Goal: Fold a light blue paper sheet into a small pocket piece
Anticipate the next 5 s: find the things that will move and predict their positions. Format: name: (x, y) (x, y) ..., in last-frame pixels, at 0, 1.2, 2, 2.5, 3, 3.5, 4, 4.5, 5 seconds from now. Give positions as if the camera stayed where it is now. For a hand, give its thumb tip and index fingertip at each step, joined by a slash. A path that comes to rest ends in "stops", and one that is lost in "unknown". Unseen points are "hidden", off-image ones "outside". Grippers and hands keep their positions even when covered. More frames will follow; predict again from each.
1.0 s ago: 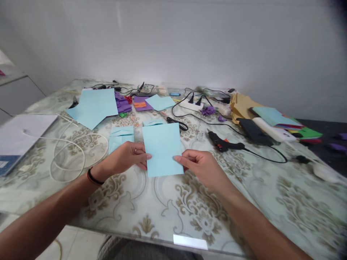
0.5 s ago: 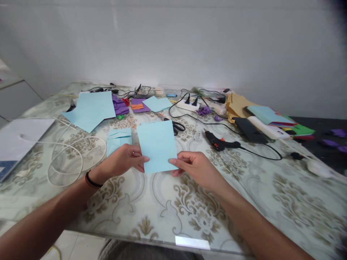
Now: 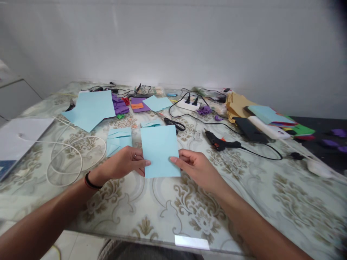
light blue paper sheet: (160, 151) (163, 168) (161, 177) (164, 182) (173, 187) (169, 188) (148, 177) (140, 213) (131, 232)
left hand: (152, 163)/(145, 169) (148, 152)/(151, 141) (147, 152)/(151, 147) (150, 155)/(154, 150) (156, 163)/(157, 157) (155, 167)/(147, 171) (145, 151)/(141, 156) (157, 164)/(157, 166) (151, 176)/(152, 178)
right hand: (170, 158)/(183, 167) (172, 157)/(187, 168) (171, 154)/(174, 166) (174, 152)/(175, 162) (179, 154)/(179, 162) (166, 165)/(175, 174) (167, 169)/(174, 176) (169, 168)/(165, 173) (147, 232)/(132, 207)

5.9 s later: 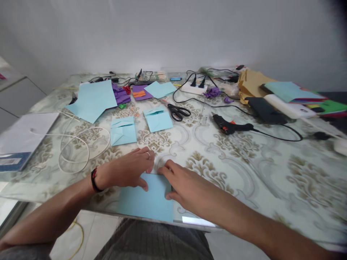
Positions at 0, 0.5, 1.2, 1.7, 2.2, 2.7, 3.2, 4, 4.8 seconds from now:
light blue paper sheet: (146, 198) (155, 181) (165, 155) (164, 159) (164, 164) (163, 171) (164, 185) (150, 157) (154, 143)
left hand: (148, 188)/(149, 174) (152, 161)/(154, 156) (152, 146)/(150, 149) (151, 144)/(146, 153) (152, 148)/(154, 149) (156, 153)/(163, 146) (159, 158)/(154, 163) (142, 130)/(139, 138) (138, 124)/(140, 126)
right hand: (169, 196)/(161, 179) (163, 166)/(166, 169) (176, 141)/(186, 153) (179, 141)/(194, 155) (178, 144)/(194, 159) (173, 146)/(190, 162) (164, 156)/(164, 161) (173, 155)/(179, 158) (171, 143)/(171, 147)

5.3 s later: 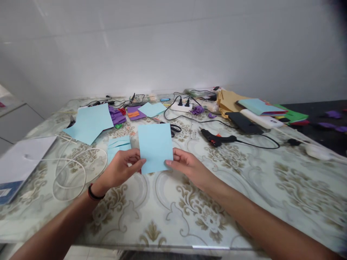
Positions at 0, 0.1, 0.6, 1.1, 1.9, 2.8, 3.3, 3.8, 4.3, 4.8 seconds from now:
light blue paper sheet: (156, 147) (158, 154) (163, 152) (166, 155) (162, 140) (161, 168) (160, 192) (157, 192) (143, 176) (158, 189)
left hand: (147, 161)/(142, 166) (146, 162)/(144, 162) (146, 161)/(146, 160) (142, 158)/(148, 161) (132, 145)/(143, 137) (151, 165)/(147, 168) (155, 173)/(157, 174) (153, 173)/(155, 175) (140, 156)/(140, 160) (154, 173)/(156, 174)
right hand: (166, 160)/(163, 157) (167, 158)/(164, 154) (172, 155)/(172, 155) (174, 154)/(175, 150) (181, 148)/(170, 147) (170, 157)/(172, 159) (161, 173)/(161, 174) (165, 178)/(165, 178) (176, 162)/(178, 163) (165, 175)/(164, 176)

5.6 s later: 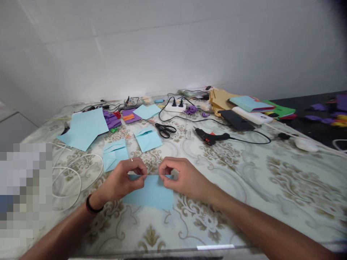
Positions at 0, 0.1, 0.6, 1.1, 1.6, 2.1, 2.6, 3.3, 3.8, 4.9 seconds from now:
light blue paper sheet: (150, 192) (149, 188) (147, 185) (154, 199) (149, 190) (148, 189) (158, 179) (156, 159) (154, 162) (149, 167)
left hand: (143, 177)/(145, 179) (142, 175)/(143, 177) (140, 171)/(141, 173) (148, 182)/(151, 184) (143, 176)/(144, 178) (142, 174)/(143, 176) (136, 166)/(135, 168) (141, 166)/(139, 168) (143, 171)/(141, 172) (144, 174)/(146, 176)
right hand: (164, 178)/(163, 180) (166, 176)/(165, 177) (166, 170)/(165, 169) (156, 183)/(155, 185) (165, 178)/(165, 180) (163, 173)/(161, 172) (171, 170)/(171, 172) (171, 149)/(174, 152) (167, 151)/(170, 155) (161, 163)/(157, 158)

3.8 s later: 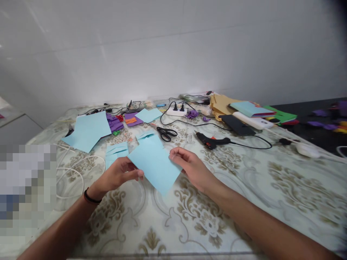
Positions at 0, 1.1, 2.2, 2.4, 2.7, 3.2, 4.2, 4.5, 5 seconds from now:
light blue paper sheet: (155, 165) (150, 169) (151, 159) (151, 160) (149, 157) (145, 160) (156, 167) (154, 154) (155, 151)
left hand: (145, 173)/(143, 174) (145, 176)/(147, 178) (127, 159)/(129, 158) (132, 161)/(133, 153) (134, 157)/(135, 150) (133, 157)/(134, 152) (134, 163)/(136, 145) (126, 148)/(131, 139) (135, 163)/(134, 158)
right hand: (168, 154)/(171, 158) (162, 166)/(159, 161) (168, 160)/(166, 161) (167, 161)/(166, 163) (171, 157)/(173, 134) (174, 166)/(157, 160) (180, 169)/(171, 169) (174, 159)/(170, 158) (175, 159)/(172, 156)

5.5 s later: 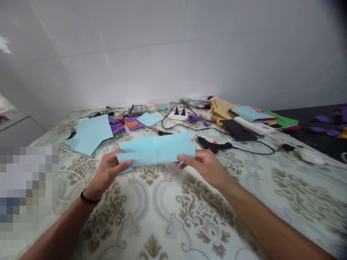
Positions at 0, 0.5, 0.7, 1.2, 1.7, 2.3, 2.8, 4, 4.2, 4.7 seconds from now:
light blue paper sheet: (156, 151) (157, 166) (153, 176) (152, 176) (156, 177) (161, 200) (161, 203) (169, 208) (170, 209) (172, 211)
left hand: (132, 161)/(129, 161) (145, 170)/(146, 159) (150, 176)/(149, 175) (149, 172)/(141, 181) (149, 172)/(141, 186) (150, 173)/(150, 171) (146, 171)/(147, 158) (148, 173)/(149, 169) (148, 173)/(149, 170) (149, 174)/(154, 168)
right hand: (177, 157)/(175, 164) (172, 160)/(175, 164) (168, 165)/(170, 168) (164, 170)/(162, 165) (161, 172)/(164, 177) (161, 173)/(173, 183) (161, 175)/(177, 184) (163, 172)/(177, 182) (163, 172)/(177, 183) (164, 169)/(177, 182)

